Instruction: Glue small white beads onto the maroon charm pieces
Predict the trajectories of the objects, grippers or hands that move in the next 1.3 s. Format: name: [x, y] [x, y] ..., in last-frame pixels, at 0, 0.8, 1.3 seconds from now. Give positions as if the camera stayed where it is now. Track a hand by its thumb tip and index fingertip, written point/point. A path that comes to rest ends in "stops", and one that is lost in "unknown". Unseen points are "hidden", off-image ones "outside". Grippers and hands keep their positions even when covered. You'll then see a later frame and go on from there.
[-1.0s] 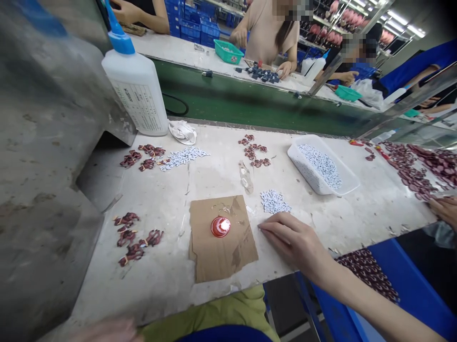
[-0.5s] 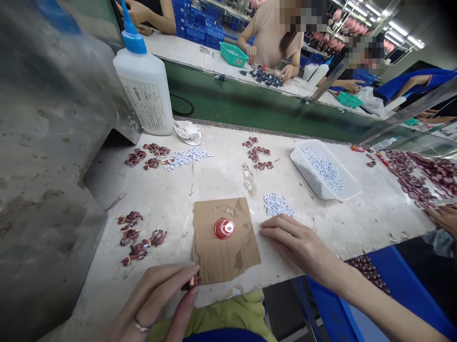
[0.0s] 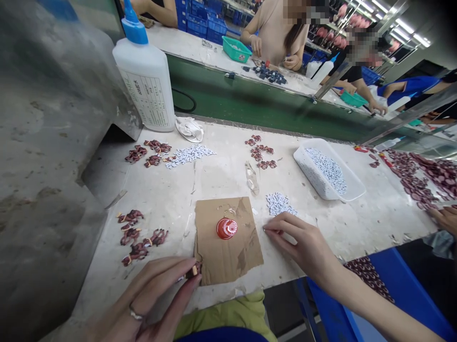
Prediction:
maroon charm piece: hidden [199, 270] [220, 274]
small white bead: [264, 228] [235, 227] [230, 265]
right hand: [272, 230]/[264, 233] [245, 227]/[235, 232] [238, 271]/[233, 273]

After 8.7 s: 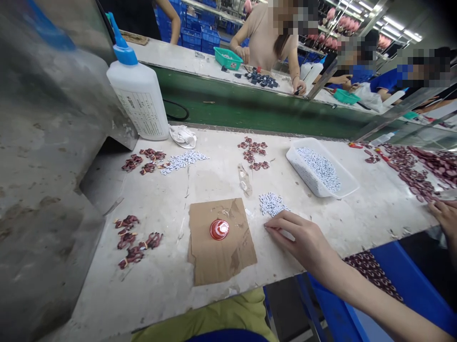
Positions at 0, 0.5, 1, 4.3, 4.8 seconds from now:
small white bead: [264, 225] [227, 226] [226, 226] hidden hidden
small white bead: hidden hidden hidden [261, 224] [246, 228]
right hand: [272, 227]/[266, 232] [237, 227]/[227, 229] [236, 229]/[227, 232] [268, 227]/[262, 226] [252, 229]/[247, 230]

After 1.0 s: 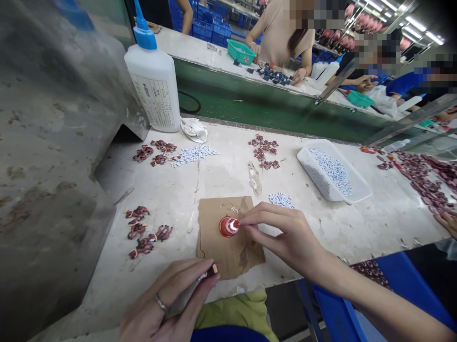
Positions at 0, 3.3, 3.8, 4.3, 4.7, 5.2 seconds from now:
maroon charm piece: hidden hidden hidden [202, 270] [212, 264] [223, 265]
small white bead: hidden [270, 224] [257, 226] [238, 223] [239, 226] [233, 259]
right hand: [248, 226]/[239, 229] [277, 227]/[271, 226] [263, 228]/[259, 229] [246, 225]/[238, 226] [249, 228]/[240, 231] [240, 265]/[236, 266]

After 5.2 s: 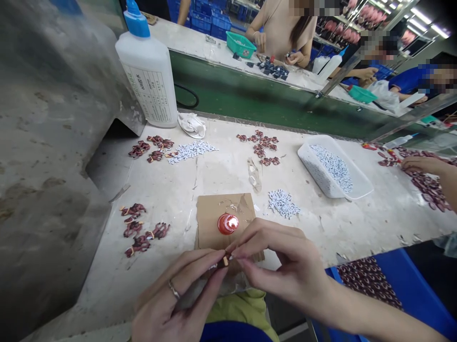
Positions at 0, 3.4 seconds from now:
left hand: [217, 269]/[223, 259] [186, 275]/[200, 261]
right hand: [238, 263]/[234, 265] [248, 225]/[241, 224]

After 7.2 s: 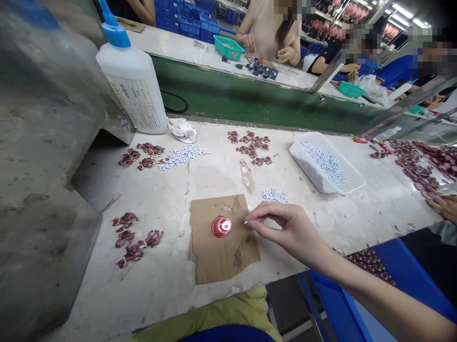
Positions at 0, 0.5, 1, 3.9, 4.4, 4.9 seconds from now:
small white bead: [246, 222] [230, 224] [229, 262] hidden hidden hidden
small white bead: hidden hidden hidden [255, 209] [245, 216] [229, 224]
right hand: [250, 224]/[247, 225] [237, 225]/[231, 228] [237, 265]/[232, 268] [265, 214]/[256, 213] [253, 216]/[246, 218] [236, 226]/[229, 229]

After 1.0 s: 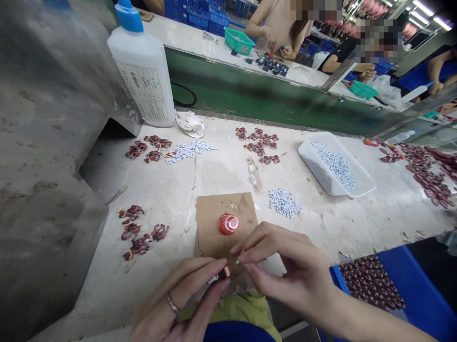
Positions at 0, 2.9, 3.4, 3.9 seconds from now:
small white bead: hidden [262, 208] [253, 215] [236, 221]
right hand: [245, 264]/[242, 268] [272, 213]/[263, 212] [260, 215]/[253, 216] [243, 224]/[236, 227]

